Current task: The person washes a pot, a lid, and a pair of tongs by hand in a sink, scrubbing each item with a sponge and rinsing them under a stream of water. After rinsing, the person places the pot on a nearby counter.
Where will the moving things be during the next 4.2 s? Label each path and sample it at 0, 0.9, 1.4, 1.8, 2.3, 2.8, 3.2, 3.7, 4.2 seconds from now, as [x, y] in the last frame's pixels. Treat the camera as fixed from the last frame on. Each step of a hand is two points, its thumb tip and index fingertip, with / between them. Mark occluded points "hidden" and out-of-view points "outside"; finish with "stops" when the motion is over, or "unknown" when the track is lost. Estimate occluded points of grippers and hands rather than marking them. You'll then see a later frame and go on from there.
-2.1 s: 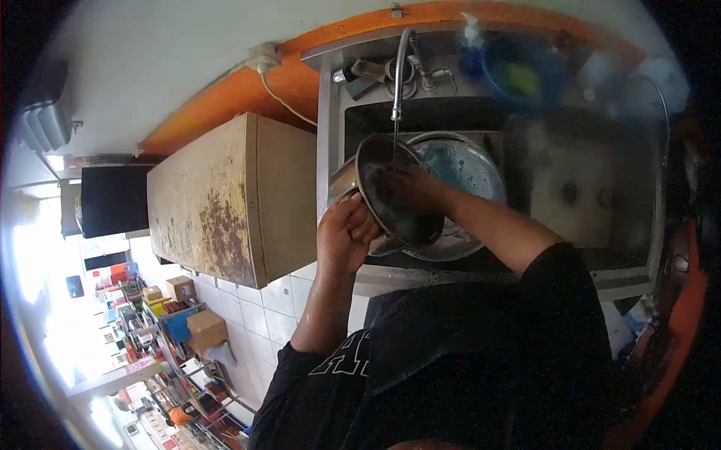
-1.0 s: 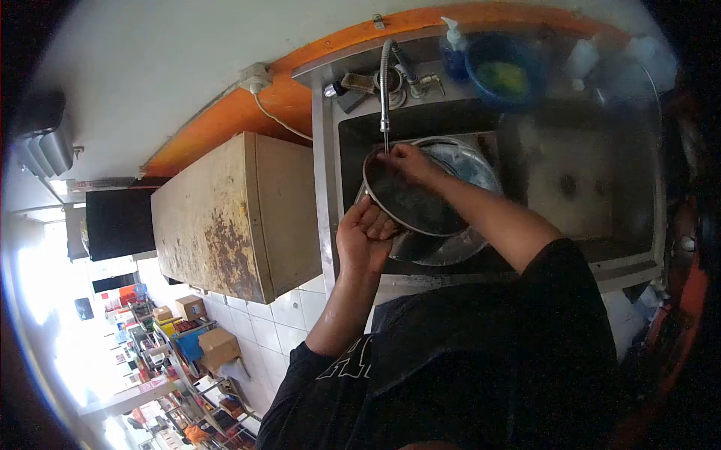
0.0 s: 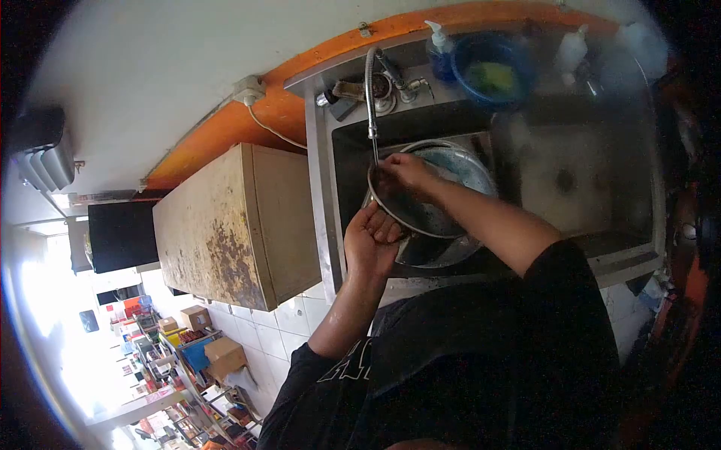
steel pot with handles: [412, 208] [364, 192] [393, 157] [395, 170] [372, 174] [403, 174] [364, 168] [401, 175] [367, 163]
flexible metal faucet spout: [370, 92] [372, 96] [385, 96] [389, 94] [378, 99] [380, 94] [381, 98] stops
left hand: [371, 204]/[372, 213] [370, 185]/[367, 193] [416, 177]/[403, 169] [401, 208]/[398, 196] [385, 204]/[377, 196] [351, 170]/[354, 176] [339, 168]/[339, 165] [344, 184]/[348, 187] [328, 180]/[329, 173]
right hand: [377, 165]/[379, 174] [362, 67]/[359, 86] [368, 71]/[388, 91] [368, 79]/[394, 95] [367, 76]/[384, 97] [366, 81]/[385, 100] [365, 80]/[384, 100] [372, 74]/[389, 99] [373, 78]/[384, 102]

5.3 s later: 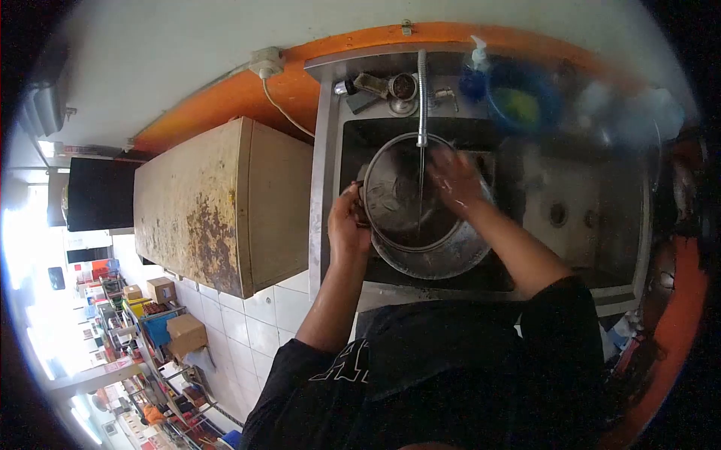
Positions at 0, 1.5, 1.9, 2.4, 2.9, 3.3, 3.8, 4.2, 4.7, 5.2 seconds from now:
steel pot with handles: [412, 191] [447, 211] [484, 188] [505, 194] [441, 210] [420, 207] [395, 203] [404, 207] [417, 199] [464, 200]
left hand: [345, 191]/[354, 185] [437, 231]/[443, 205] [482, 225]/[485, 210] [482, 201]/[486, 195] [387, 194]/[386, 183] [387, 188]/[380, 182] [350, 191]/[352, 185] [353, 196]/[358, 189] [356, 200]/[366, 195] [420, 209]/[435, 213]
right hand: [437, 181]/[434, 162] [504, 198]/[499, 216] [479, 239]/[482, 258] [517, 248]/[510, 262] [516, 221]/[508, 212] [425, 235]/[419, 217] [378, 227]/[373, 216] [401, 231]/[402, 206] [457, 178]/[471, 160] [483, 193]/[481, 194]

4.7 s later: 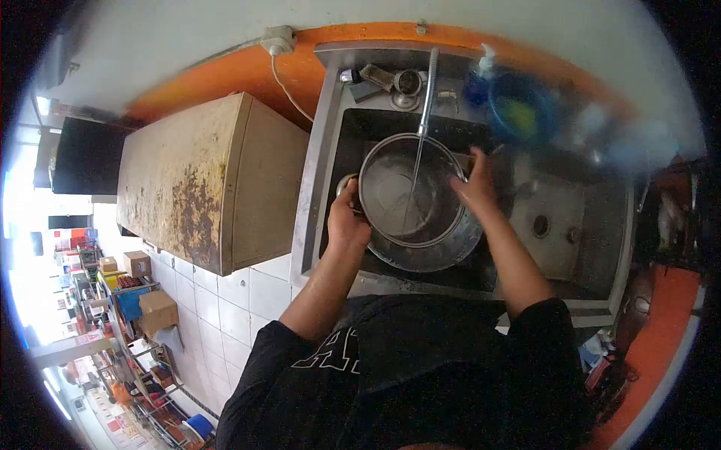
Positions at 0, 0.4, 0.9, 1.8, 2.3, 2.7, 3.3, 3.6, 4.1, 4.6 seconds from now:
steel pot with handles: [411, 189] [456, 196] [471, 196] [425, 212] [399, 205] [418, 203] [439, 213] [423, 215] [427, 208] [419, 202]
left hand: [351, 182]/[362, 179] [410, 202]/[424, 207] [429, 179]/[454, 180] [373, 188]/[375, 178] [324, 155]/[346, 158] [382, 154]/[385, 165] [393, 198]/[388, 185] [365, 153]/[392, 167] [413, 184]/[415, 183] [378, 178]/[381, 180]
right hand: [452, 173]/[467, 158] [479, 187]/[476, 188] [470, 245]/[477, 244] [496, 211]/[490, 220] [474, 208]/[464, 213] [477, 221]/[467, 216] [471, 240]/[470, 241] [462, 245]/[459, 248] [456, 262]/[466, 258] [457, 251]/[461, 240]

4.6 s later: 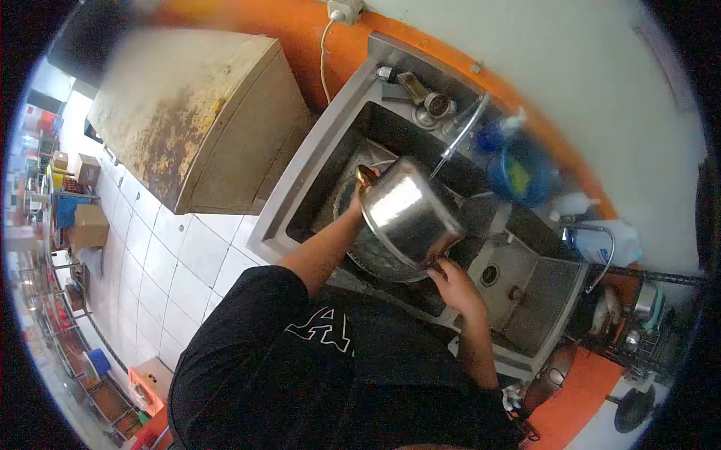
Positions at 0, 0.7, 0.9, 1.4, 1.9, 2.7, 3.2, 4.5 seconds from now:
steel pot with handles: [412, 214] [421, 202] [418, 220] [418, 213] [409, 215] [387, 186] [408, 201] [395, 208]
left hand: [383, 178]/[384, 181] [410, 184]/[402, 171] [419, 214]/[423, 203] [425, 208]/[428, 205] [420, 226]/[424, 222] [394, 179]/[389, 151] [401, 165]/[402, 166] [375, 189]/[383, 193]
right hand: [432, 270]/[436, 261] [425, 177]/[430, 157] [415, 173]/[411, 166] [472, 135]/[449, 132] [458, 137]/[451, 139] [457, 145]/[454, 147] [453, 146]/[455, 145] [418, 198]/[431, 176]

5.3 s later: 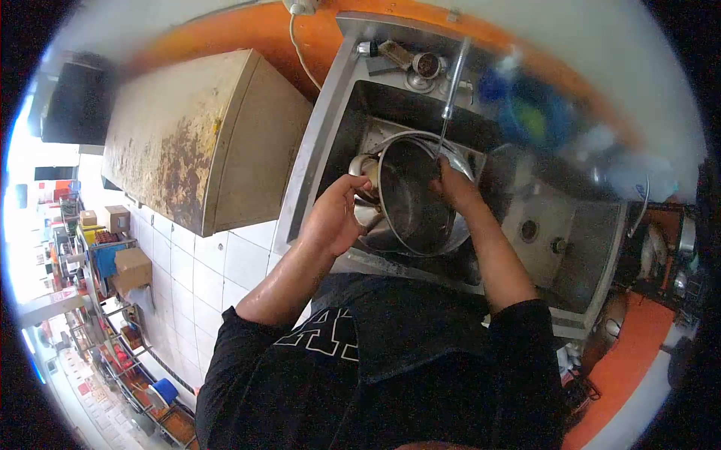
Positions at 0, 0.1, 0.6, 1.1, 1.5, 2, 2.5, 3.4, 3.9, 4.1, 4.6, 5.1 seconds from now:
steel pot with handles: [406, 196] [406, 196] [406, 193] [416, 163] [408, 159] [435, 177] [492, 183] [571, 197] [611, 275] [600, 306] [535, 353] [278, 245]
left hand: [359, 177]/[367, 184] [358, 176]/[364, 182] [353, 170]/[366, 177] [384, 157]/[388, 149] [359, 149]/[370, 145] [373, 164]/[399, 168] [450, 170]/[444, 182] [475, 84]/[480, 89] [421, 226]/[420, 217] [393, 238]/[391, 230] [329, 274]/[331, 265] [226, 236]/[233, 229]
right hand: [434, 180]/[442, 155] [436, 180]/[443, 157] [432, 174]/[437, 147] [406, 173]/[404, 156] [435, 148]/[437, 130] [486, 172]/[482, 174] [485, 233]/[500, 239] [542, 271]/[559, 281] [556, 343]/[569, 361] [551, 356]/[560, 371] [513, 381]/[524, 382] [317, 281]/[336, 242]

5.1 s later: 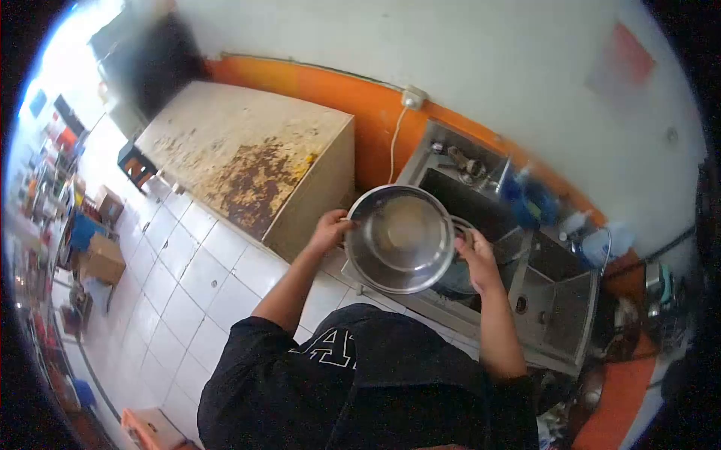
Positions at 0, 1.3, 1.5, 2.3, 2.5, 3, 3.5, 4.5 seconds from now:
steel pot with handles: [400, 238] [248, 198] stops
metal tongs: [509, 238] [509, 238] [509, 238] [547, 226] [496, 249] [443, 247] [436, 256] [440, 246]
left hand: [354, 222]/[355, 222] [231, 221]/[241, 213] [243, 234]/[255, 231] [497, 261]/[493, 268] [498, 232]/[502, 242] [465, 261]/[461, 256] [457, 267]/[454, 259] [459, 265]/[451, 254]
right hand: [457, 243]/[460, 229] [550, 269]/[549, 267] [548, 262]/[555, 255] [546, 237]/[550, 231] [514, 254]/[516, 246] [539, 269]/[540, 272] [485, 300]/[486, 296] [482, 207]/[480, 203]

